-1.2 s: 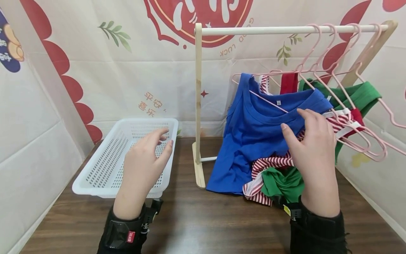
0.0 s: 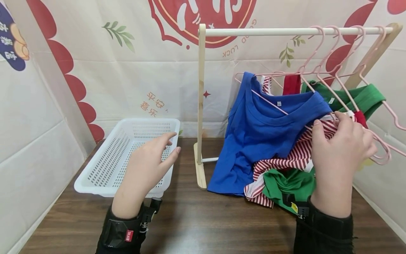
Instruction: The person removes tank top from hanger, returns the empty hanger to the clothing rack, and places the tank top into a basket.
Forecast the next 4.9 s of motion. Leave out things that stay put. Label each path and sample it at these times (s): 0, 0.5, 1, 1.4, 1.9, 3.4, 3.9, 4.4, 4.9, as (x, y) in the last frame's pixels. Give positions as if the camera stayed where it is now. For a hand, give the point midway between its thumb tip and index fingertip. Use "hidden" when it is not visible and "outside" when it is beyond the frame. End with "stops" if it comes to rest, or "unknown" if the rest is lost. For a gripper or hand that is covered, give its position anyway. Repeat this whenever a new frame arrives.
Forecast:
blue tank top: (260, 134) (259, 134) (258, 133) (257, 131) (257, 128) (243, 156) (231, 167) (228, 173) (226, 173)
pink clothes hanger: (293, 97) (292, 97) (291, 97) (293, 95) (297, 89) (270, 118) (240, 128) (223, 136) (219, 133)
left hand: (184, 142) (184, 142) (183, 141) (181, 139) (180, 138) (171, 129) (183, 139) (184, 148) (179, 143)
right hand: (337, 117) (339, 125) (337, 124) (337, 122) (342, 124) (332, 139) (311, 139) (299, 138) (284, 128)

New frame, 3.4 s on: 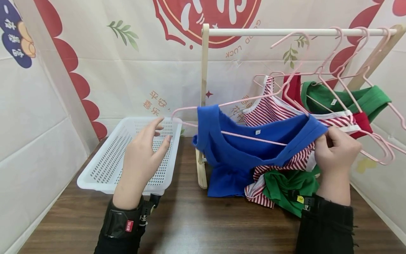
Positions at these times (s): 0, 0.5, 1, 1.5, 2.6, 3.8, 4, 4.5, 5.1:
blue tank top: (244, 155) (233, 166) (230, 172) (228, 172) (226, 173) (226, 169) (226, 169) (226, 167) (228, 165)
pink clothes hanger: (271, 119) (242, 127) (225, 135) (221, 132) (237, 142) (253, 137) (253, 137) stops
left hand: (173, 128) (185, 138) (186, 146) (181, 141) (190, 145) (180, 141) stops
right hand: (333, 140) (312, 140) (301, 138) (286, 128) (263, 133) (284, 128) stops

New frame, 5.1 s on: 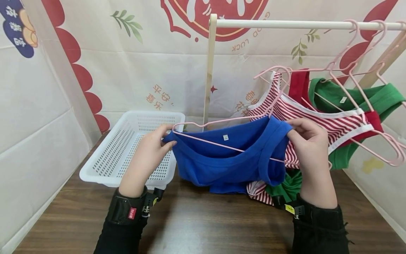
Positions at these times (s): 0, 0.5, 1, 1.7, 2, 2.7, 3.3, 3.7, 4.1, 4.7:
blue tank top: (232, 162) (236, 169) (235, 171) (234, 171) (234, 171) (235, 170) (236, 170) (236, 171) (236, 171) (233, 176)
pink clothes hanger: (260, 131) (248, 135) (245, 138) (242, 134) (239, 129) (231, 123) (216, 118) (206, 117) (197, 115) (185, 104)
left hand: (182, 134) (186, 136) (188, 142) (179, 135) (173, 133) (158, 129) (141, 125) (132, 123) (123, 122) (114, 121)
right hand: (292, 125) (281, 128) (276, 129) (277, 130) (276, 127) (271, 128) (273, 128) (274, 128) (276, 129) (278, 128)

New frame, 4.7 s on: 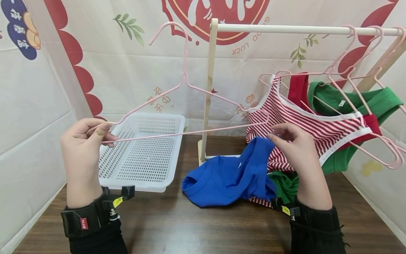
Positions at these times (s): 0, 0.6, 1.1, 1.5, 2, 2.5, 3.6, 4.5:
pink clothes hanger: (186, 106) (201, 117) (209, 119) (220, 119) (239, 119) (268, 106) (312, 97) (269, 95)
left hand: (115, 122) (129, 124) (136, 125) (148, 128) (150, 126) (153, 126) (161, 129) (168, 131)
right hand: (278, 130) (270, 128) (270, 133) (282, 134) (306, 130) (333, 129) (369, 133) (331, 121)

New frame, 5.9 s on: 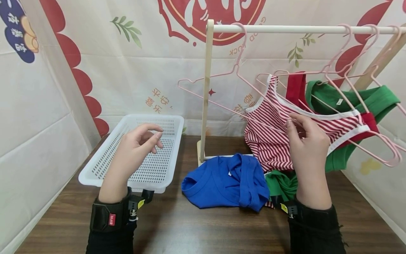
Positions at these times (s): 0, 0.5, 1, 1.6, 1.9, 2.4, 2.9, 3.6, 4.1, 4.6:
left hand: (168, 132) (168, 133) (170, 133) (189, 142) (198, 147) (208, 153) (216, 165) (221, 182) (216, 188) (214, 190)
right hand: (295, 117) (291, 121) (279, 127) (252, 142) (243, 150) (235, 155) (233, 165) (239, 174) (243, 178) (246, 181)

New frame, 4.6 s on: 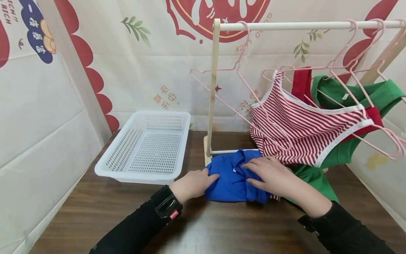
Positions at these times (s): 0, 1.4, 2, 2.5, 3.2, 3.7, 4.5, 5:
blue tank top: (235, 177) (233, 172) (210, 164) (202, 165) (212, 166) (212, 167) (211, 173) (213, 173)
left hand: (220, 184) (209, 143) (180, 125) (205, 135) (220, 162) (221, 174) (216, 167) (216, 155)
right hand: (251, 175) (262, 164) (265, 162) (258, 163) (247, 167) (244, 168) (247, 166) (249, 162)

